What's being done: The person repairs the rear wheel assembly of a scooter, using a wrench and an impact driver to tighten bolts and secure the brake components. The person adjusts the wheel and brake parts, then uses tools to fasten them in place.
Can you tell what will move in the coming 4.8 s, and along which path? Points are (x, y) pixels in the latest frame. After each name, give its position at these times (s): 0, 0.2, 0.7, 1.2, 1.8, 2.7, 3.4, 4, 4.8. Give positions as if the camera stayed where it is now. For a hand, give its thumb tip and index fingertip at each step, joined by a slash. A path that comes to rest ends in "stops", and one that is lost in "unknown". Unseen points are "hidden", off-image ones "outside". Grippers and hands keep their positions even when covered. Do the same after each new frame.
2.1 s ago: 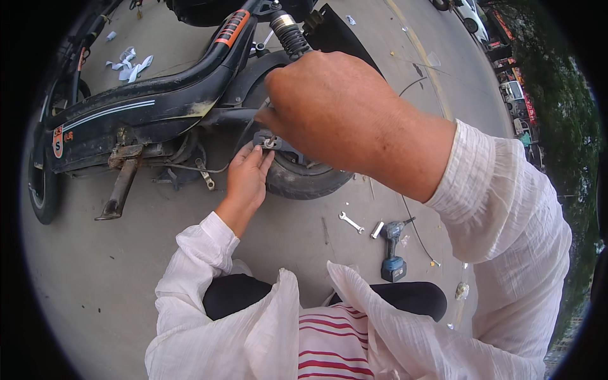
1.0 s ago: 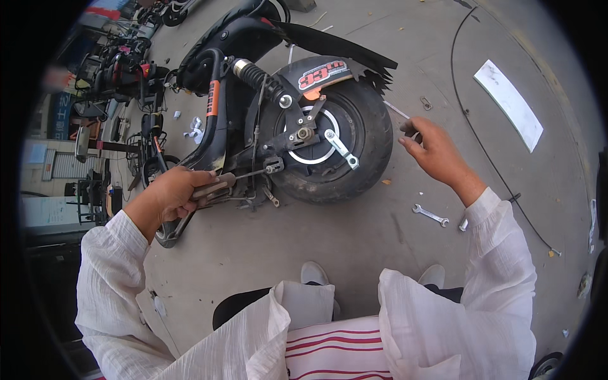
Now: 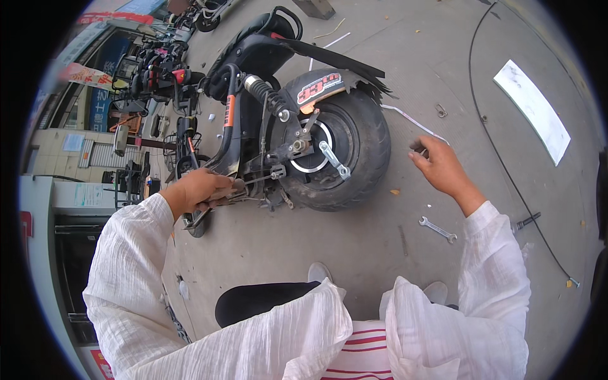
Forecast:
brown-handled screwdriver: (233, 186) (241, 175) (239, 174) (245, 171) (238, 176) (234, 178) (233, 174) stops
left hand: (232, 185)/(228, 186) (233, 186)/(230, 176) (227, 187)/(227, 175) (234, 180)/(234, 166) (234, 179)/(224, 166) (229, 187)/(223, 173) (227, 177)/(227, 164) (225, 178)/(224, 160) (276, 186)/(287, 183)
right hand: (414, 154)/(417, 148) (419, 153)/(423, 148) (421, 152)/(425, 148) (423, 150)/(427, 148) (419, 151)/(422, 149) (419, 150)/(423, 149) (419, 151)/(423, 149) (422, 149)/(425, 147) (250, 170)/(228, 165)

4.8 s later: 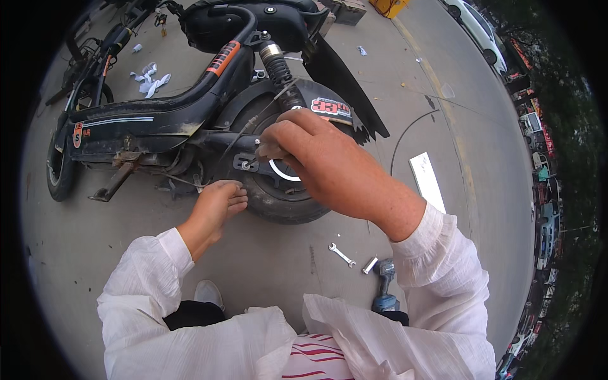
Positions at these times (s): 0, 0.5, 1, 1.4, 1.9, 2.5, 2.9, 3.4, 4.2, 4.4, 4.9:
brown-handled screwdriver: (269, 151) (250, 162) (247, 162) (244, 156) (251, 154) (241, 151) (222, 139) (232, 148) (239, 154) (222, 147) (227, 142)
left hand: (236, 179)/(241, 180) (237, 168)/(254, 172) (244, 169)/(260, 168) (245, 169)/(262, 169) (246, 168)/(262, 167) (243, 167)/(260, 169) (242, 168)/(258, 171) (239, 169)/(254, 171) stops
right hand: (299, 163)/(274, 140) (273, 188)/(245, 157) (257, 196)/(248, 139) (254, 178)/(246, 136) (264, 170)/(254, 136) (253, 162)/(249, 129) (217, 156)/(235, 133) (238, 166)/(250, 138) (255, 171)/(254, 137) (222, 165)/(238, 135) (230, 161)/(240, 128)

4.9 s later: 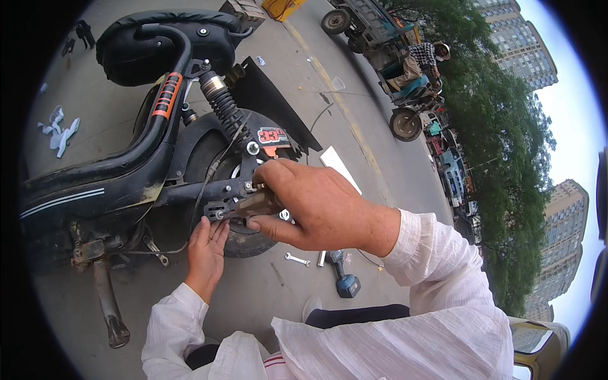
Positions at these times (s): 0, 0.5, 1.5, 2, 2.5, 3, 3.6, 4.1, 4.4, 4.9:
brown-handled screwdriver: (252, 206) (250, 209) (254, 213) hidden hidden hidden (250, 211) (249, 215) (251, 219) (267, 210)
left hand: (202, 218)/(216, 214) (205, 218)/(219, 213) (205, 217)/(218, 214) (200, 221)/(210, 213) (192, 219)/(203, 211) (203, 218)/(214, 213) (201, 220)/(215, 215) (204, 217)/(216, 212) (207, 216)/(219, 213) (209, 215)/(222, 211)
right hand: (263, 223)/(263, 190) (268, 215)/(267, 185) (256, 228)/(266, 203) (248, 236)/(256, 204) (246, 235)/(258, 203) (256, 229)/(262, 200) (264, 221)/(264, 192) (264, 242)/(261, 210) (267, 239)/(260, 209) (277, 228)/(273, 204)

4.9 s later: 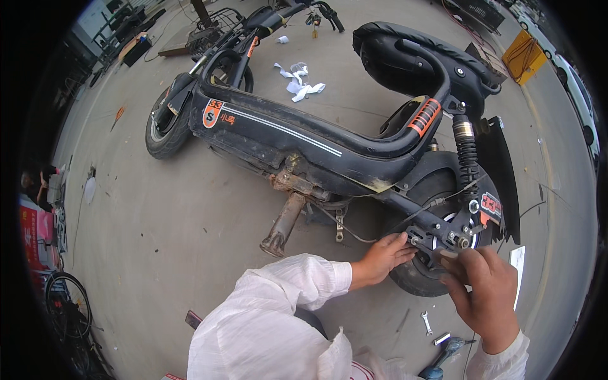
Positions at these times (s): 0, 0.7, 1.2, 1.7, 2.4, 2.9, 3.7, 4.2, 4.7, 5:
brown-handled screwdriver: (448, 259) (428, 254) (434, 254) (436, 252) (462, 245) (445, 228) (420, 255) (435, 253) (433, 258) (435, 263)
left hand: (397, 232)/(409, 236) (390, 232)/(402, 238) (394, 232)/(404, 238) (395, 232)/(405, 237) (266, 246)/(273, 247) (229, 265)/(236, 276) (398, 226)/(407, 229) stops
right hand: (444, 279)/(456, 258) (436, 287)/(445, 253) (430, 274)/(447, 254) (441, 272)/(454, 245) (449, 252)/(460, 219) (458, 256)/(463, 227) (480, 268)/(481, 237) (455, 271)/(446, 240) (436, 278)/(447, 260) (438, 278)/(447, 260)

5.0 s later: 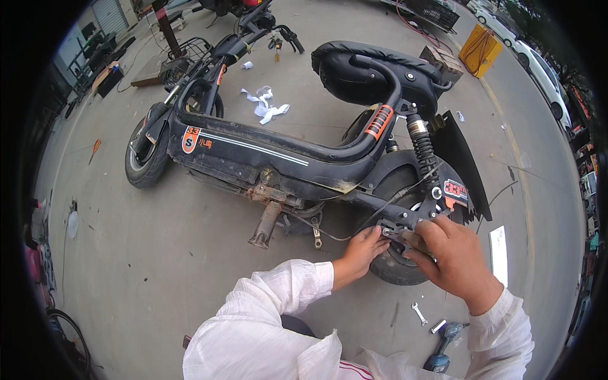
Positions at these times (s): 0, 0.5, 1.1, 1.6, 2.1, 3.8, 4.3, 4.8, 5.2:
brown-handled screwdriver: (413, 240) (418, 233) (415, 231) (414, 231) stops
right hand: (419, 254)/(423, 236) (417, 240)/(427, 222) (415, 244)/(434, 228) (419, 239)/(439, 225) (413, 246)/(421, 227) (406, 243)/(420, 223) (409, 241)/(422, 214) (414, 234)/(427, 215) (417, 234)/(429, 213)

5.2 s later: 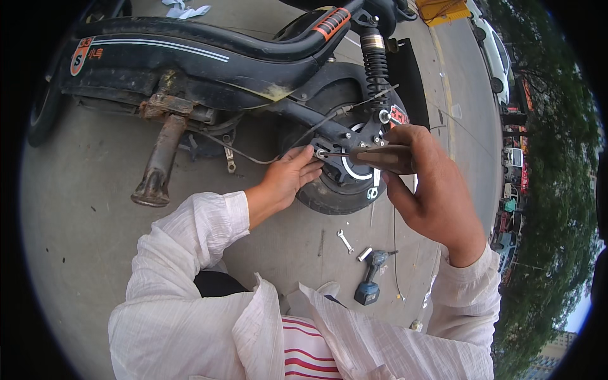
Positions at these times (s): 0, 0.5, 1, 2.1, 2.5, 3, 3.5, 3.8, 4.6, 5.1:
right hand: (383, 166)/(401, 143) (382, 167)/(412, 149) (375, 168)/(405, 145) (383, 168)/(401, 144) (394, 171)/(396, 138) (375, 168)/(400, 147) (382, 163)/(402, 145) (382, 164)/(408, 148) (380, 178)/(393, 148) (368, 164)/(392, 151)

